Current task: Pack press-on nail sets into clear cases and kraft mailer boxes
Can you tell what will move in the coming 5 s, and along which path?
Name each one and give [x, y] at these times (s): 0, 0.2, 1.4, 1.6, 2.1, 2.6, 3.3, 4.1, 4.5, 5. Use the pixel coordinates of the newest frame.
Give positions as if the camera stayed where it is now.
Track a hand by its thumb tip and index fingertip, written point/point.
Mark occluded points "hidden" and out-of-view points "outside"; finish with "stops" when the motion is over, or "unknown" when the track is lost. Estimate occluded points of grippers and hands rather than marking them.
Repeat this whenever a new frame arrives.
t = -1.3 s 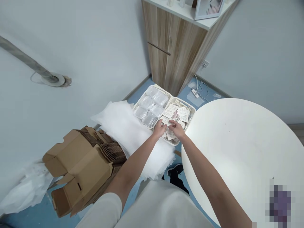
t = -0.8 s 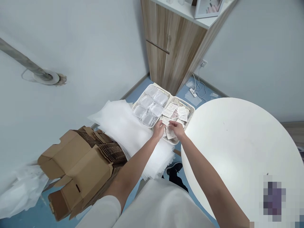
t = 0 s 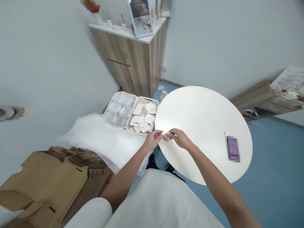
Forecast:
white card of pink press-on nails: [167, 136] [187, 147] [204, 154] [202, 150] [202, 155] [194, 150] [168, 132] [166, 131] [167, 131] [165, 128]
left hand: [163, 136]/[163, 133] [182, 145]/[182, 146] [199, 151]/[196, 152] [196, 149]/[193, 150] [193, 162]/[198, 144] [187, 156]/[189, 142] [165, 137]/[164, 127] [163, 135]/[163, 126] [164, 136]/[162, 126] [163, 138]/[161, 130]
right hand: [170, 135]/[167, 135] [192, 143]/[187, 138] [212, 152]/[207, 146] [208, 155]/[204, 149] [208, 154]/[204, 152] [199, 157]/[199, 144] [171, 137]/[171, 128] [169, 137]/[169, 128] [169, 138]/[171, 129] [170, 138]/[171, 130]

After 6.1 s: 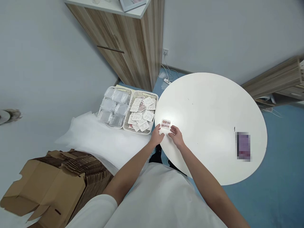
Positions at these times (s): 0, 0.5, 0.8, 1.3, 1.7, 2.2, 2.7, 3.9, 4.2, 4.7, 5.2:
clear hinged plastic case: hidden hidden hidden hidden hidden [121, 110] [123, 117] [217, 170] [227, 165] [227, 163] [224, 163]
left hand: [163, 134]/[160, 124] [161, 143]/[157, 135] [152, 157]/[148, 149] [122, 155]/[121, 146] [120, 121]/[120, 118] [118, 115]/[116, 113] [116, 122]/[114, 119] [213, 172]/[208, 165] [225, 184]/[221, 154] [224, 176]/[221, 148] [225, 178]/[220, 150]
right hand: [170, 134]/[172, 126] [177, 142]/[177, 135] [173, 149]/[171, 145] [134, 140]/[134, 136] [126, 115]/[128, 110] [127, 109]/[128, 106] [128, 116]/[131, 115] [224, 181]/[224, 162] [234, 175]/[230, 156] [229, 175]/[230, 160] [227, 174]/[229, 161]

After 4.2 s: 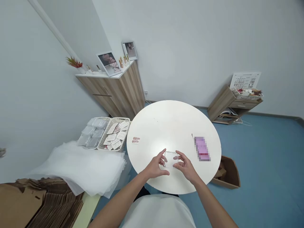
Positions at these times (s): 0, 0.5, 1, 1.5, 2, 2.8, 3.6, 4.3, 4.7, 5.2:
left hand: [169, 176]/[166, 151] [168, 169]/[166, 147] [168, 169]/[167, 148] [168, 167]/[168, 148] [169, 168]/[168, 148] [166, 165]/[166, 162] [167, 166]/[167, 163] [165, 166]/[165, 160] [166, 167]/[165, 160] [167, 168]/[165, 160]
right hand: [175, 166]/[176, 153] [173, 168]/[171, 154] [172, 168]/[171, 155] [172, 167]/[172, 155] [173, 166]/[173, 155] [178, 149]/[175, 149] [181, 163]/[181, 157] [177, 165]/[176, 158] [176, 166]/[177, 158] [176, 169]/[176, 161]

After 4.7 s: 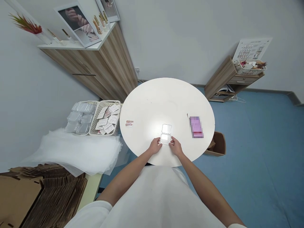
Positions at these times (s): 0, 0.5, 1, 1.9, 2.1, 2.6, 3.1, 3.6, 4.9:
white card of pink press-on nails: [129, 124] [129, 124] [129, 124] [129, 123] [129, 124] [130, 124] [142, 128] [165, 141] [166, 138]
left hand: [161, 145]/[161, 139] [162, 147]/[160, 139] [154, 147]/[153, 142] [126, 129]/[128, 121] [126, 129]/[128, 121] [127, 129]/[130, 121] [139, 134]/[141, 123] [160, 147]/[162, 136] [162, 144]/[164, 133]
right hand: [171, 144]/[171, 137] [171, 146]/[171, 140] [172, 144]/[172, 139] [133, 128]/[134, 121] [134, 128]/[134, 121] [135, 128]/[135, 121] [146, 135]/[147, 124] [168, 148]/[168, 137] [170, 145]/[170, 134]

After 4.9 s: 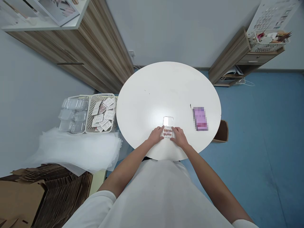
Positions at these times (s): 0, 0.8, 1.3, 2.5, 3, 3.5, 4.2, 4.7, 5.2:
white card of pink press-on nails: [167, 132] [167, 133] [165, 133] [168, 138] [169, 137] [169, 137] [164, 139] [133, 134] [126, 123]
clear hinged plastic case: [168, 127] [167, 128] [166, 129] [168, 137] [169, 136] [169, 136] [164, 139] [133, 134] [126, 123]
left hand: [164, 138]/[165, 127] [163, 136]/[165, 133] [161, 135]/[160, 131] [161, 138]/[164, 135] [164, 140]/[163, 134] [165, 141]/[164, 134] [159, 143]/[157, 134] [130, 141]/[128, 132] [125, 128]/[124, 123]
right hand: [172, 139]/[171, 128] [174, 135]/[173, 129] [171, 136]/[172, 130] [176, 137]/[174, 133] [177, 136]/[176, 130] [175, 140]/[177, 138] [169, 141]/[170, 131] [139, 141]/[140, 127] [131, 128]/[132, 117]

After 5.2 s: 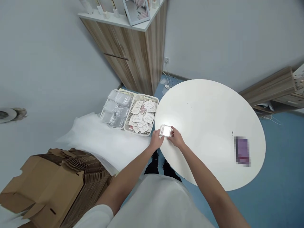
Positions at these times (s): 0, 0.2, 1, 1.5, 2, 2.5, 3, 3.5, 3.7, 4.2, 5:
white foam wrapping sheet: [108, 141] [108, 141] [108, 141] [108, 141] [108, 141] [108, 141] [106, 142] [105, 142] [102, 143] [112, 139] [205, 145]
left hand: [164, 137]/[161, 130] [163, 135]/[160, 127] [162, 136]/[158, 127] [157, 152]/[155, 144] [137, 159]/[134, 153] [132, 155]/[124, 148] [130, 155]/[120, 150] [130, 153]/[120, 148] [129, 153]/[120, 148] [135, 145]/[123, 144] [194, 146]/[187, 135]
right hand: [168, 138]/[170, 127] [168, 134]/[169, 123] [169, 136]/[172, 123] [172, 149]/[170, 139] [148, 154]/[146, 147] [134, 147]/[130, 140] [131, 140]/[130, 139] [128, 140]/[128, 142] [124, 140]/[124, 140] [145, 129]/[146, 126] [225, 157]/[221, 152]

